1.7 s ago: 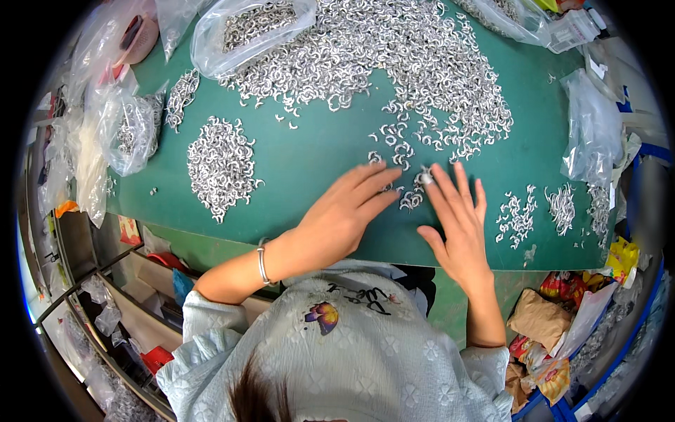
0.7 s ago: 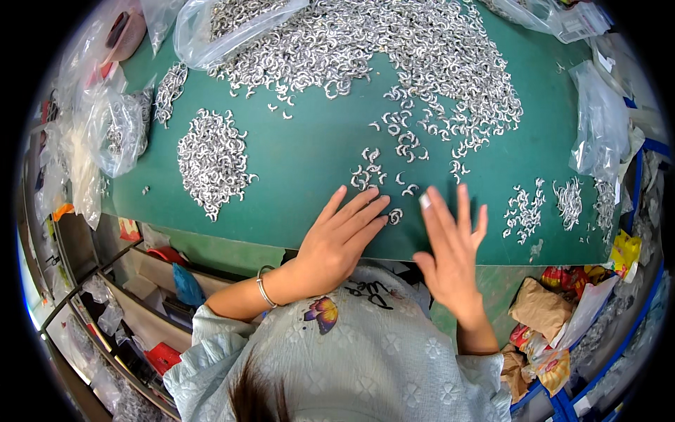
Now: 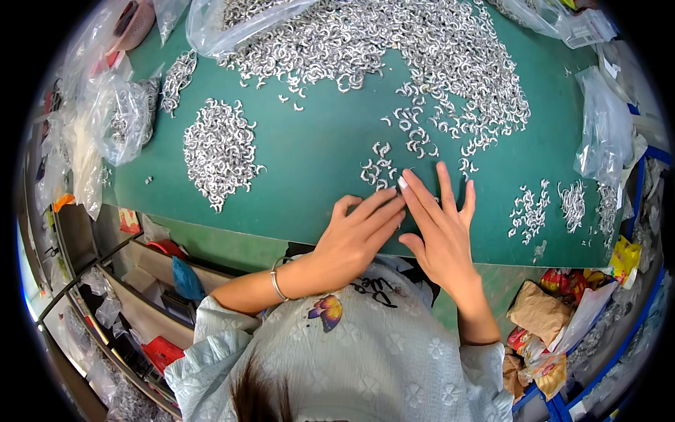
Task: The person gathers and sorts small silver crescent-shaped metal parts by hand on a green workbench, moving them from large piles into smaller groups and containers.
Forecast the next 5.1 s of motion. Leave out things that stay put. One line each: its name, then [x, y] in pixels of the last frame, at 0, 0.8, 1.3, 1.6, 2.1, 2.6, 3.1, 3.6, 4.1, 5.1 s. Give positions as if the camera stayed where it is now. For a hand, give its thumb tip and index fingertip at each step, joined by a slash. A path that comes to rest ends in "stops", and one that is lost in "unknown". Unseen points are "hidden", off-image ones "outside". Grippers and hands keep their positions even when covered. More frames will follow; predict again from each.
left hand: [376, 243]/[396, 220] [351, 227]/[376, 206] [351, 232]/[372, 212] [341, 228]/[364, 204] [346, 221]/[371, 191] [395, 228]/[427, 201] [394, 231]/[419, 201] [409, 252]/[427, 232] [415, 229]/[446, 202] [340, 242]/[367, 216]
right hand: [399, 240]/[406, 187] [399, 247]/[406, 192] [414, 259]/[425, 203] [392, 263]/[391, 210] [414, 277]/[428, 230] [444, 253]/[464, 213] [438, 253]/[454, 207] [410, 246]/[417, 190] [447, 251]/[465, 209] [384, 281]/[390, 230]

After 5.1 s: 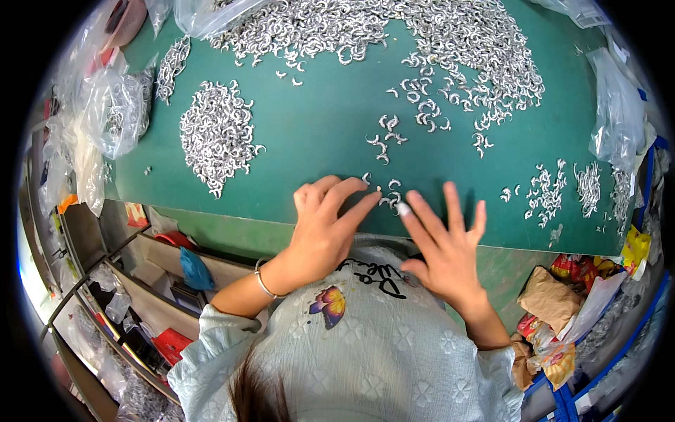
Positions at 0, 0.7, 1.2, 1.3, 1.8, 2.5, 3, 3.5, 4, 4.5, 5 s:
small bunch of silver crescent parts: [386, 194] [385, 190] [382, 190] [381, 189] [402, 188] [290, 178] [286, 168] [286, 168] [286, 168] [286, 168] [281, 166]
left hand: [347, 224]/[375, 196] [357, 224]/[376, 201] [358, 210]/[374, 183] [358, 210]/[373, 187] [381, 200]/[399, 177] [288, 206]/[288, 184] [355, 192]/[376, 159] [329, 201]/[349, 164] [337, 211]/[369, 173] [324, 215]/[348, 180] [329, 187]/[351, 142]
right hand: [394, 266]/[401, 211] [394, 269]/[400, 216] [383, 274]/[382, 218] [398, 276]/[400, 223] [406, 254]/[431, 188] [299, 223]/[297, 160] [386, 230]/[399, 171] [385, 248]/[393, 182] [375, 257]/[384, 187] [376, 264]/[376, 198] [380, 198]/[386, 128]

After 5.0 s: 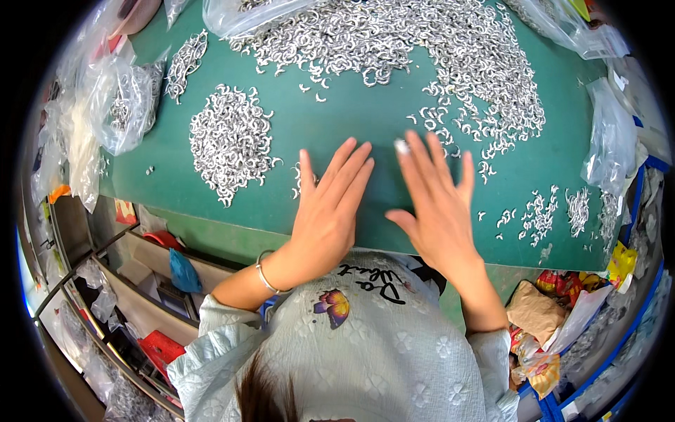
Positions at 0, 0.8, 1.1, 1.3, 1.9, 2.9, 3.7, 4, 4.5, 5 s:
tangled silver crescent parts: hidden hidden [469, 161] [468, 162] [476, 165] [486, 164] stops
small bunch of silver crescent parts: hidden [442, 109] [421, 157] [419, 163] [410, 153] [406, 161] stops
left hand: [342, 203]/[368, 162] [405, 167]/[441, 126] [382, 210]/[419, 173] [381, 226]/[412, 191] [384, 209]/[409, 176] [375, 239]/[413, 214] [368, 233]/[392, 214] [389, 233]/[397, 214] [391, 230]/[394, 218] [394, 232]/[396, 225]
right hand: [388, 216]/[402, 151] [448, 180]/[483, 136] [414, 242]/[434, 189] [426, 250]/[453, 195] [431, 233]/[456, 182] [416, 263]/[435, 209] [429, 264]/[455, 213] [420, 274]/[447, 222] [409, 276]/[428, 229] [408, 278]/[423, 237]

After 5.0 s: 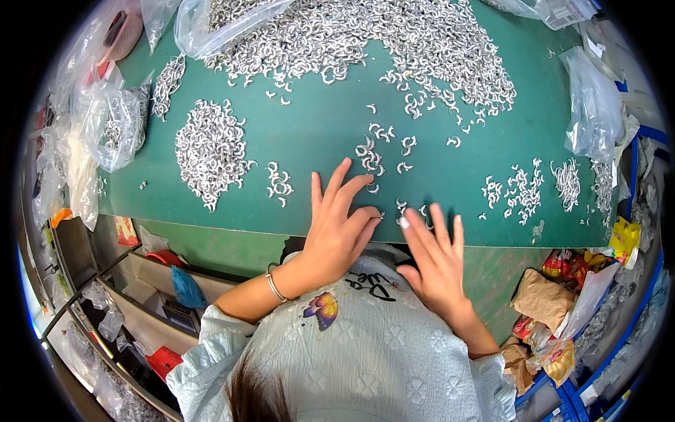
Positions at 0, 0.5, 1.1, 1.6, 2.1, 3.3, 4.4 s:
left hand: [372, 223]/[372, 215] [380, 225]/[383, 219] [372, 214]/[384, 203] [365, 211]/[372, 194] [365, 210]/[378, 185] [359, 204]/[361, 191] [358, 219]/[374, 195]
right hand: [393, 269]/[403, 225] [410, 249]/[431, 202] [429, 205]/[444, 185] [414, 199]/[422, 183] [399, 204]/[399, 188] [388, 218]/[388, 183] [385, 242]/[397, 194]

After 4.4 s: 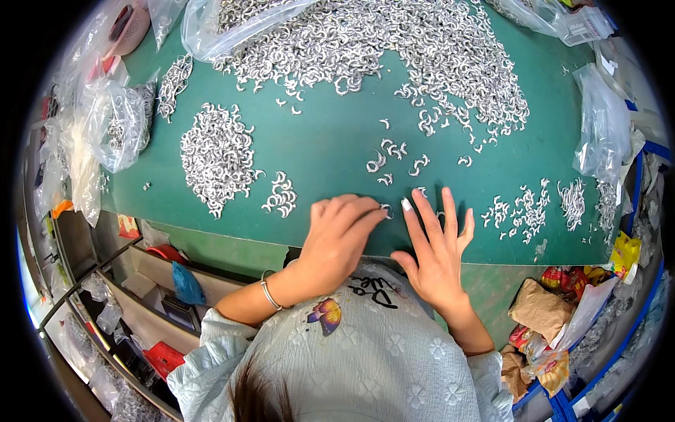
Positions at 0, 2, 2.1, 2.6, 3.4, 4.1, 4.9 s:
left hand: [365, 232]/[383, 209] [379, 236]/[404, 213] [380, 241]/[402, 214] [414, 219]/[420, 205] [388, 203]/[396, 188] [363, 227]/[372, 213] [333, 215]/[340, 202]
right hand: [391, 255]/[405, 208] [413, 236]/[427, 185] [413, 248]/[430, 197] [422, 247]/[431, 208] [411, 256]/[433, 215] [399, 250]/[414, 197] [383, 273]/[400, 215]

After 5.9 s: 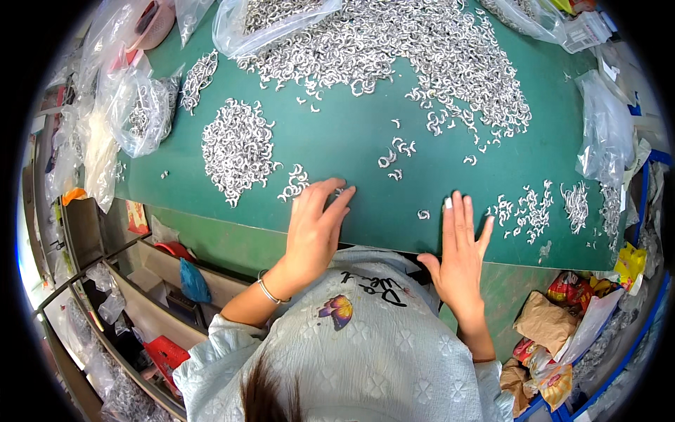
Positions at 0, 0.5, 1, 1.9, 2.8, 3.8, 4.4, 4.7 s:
left hand: [340, 211]/[350, 191] [373, 212]/[384, 199] [425, 205]/[437, 187] [409, 248]/[428, 235] [383, 227]/[396, 216] [362, 203]/[369, 180] [378, 202]/[393, 181] [384, 207]/[397, 187]
right hand: [418, 255]/[448, 203] [401, 266]/[425, 211] [446, 237]/[463, 201] [449, 229]/[470, 196] [431, 236]/[460, 194] [402, 225]/[421, 172] [410, 241]/[415, 200] [409, 244]/[414, 202]

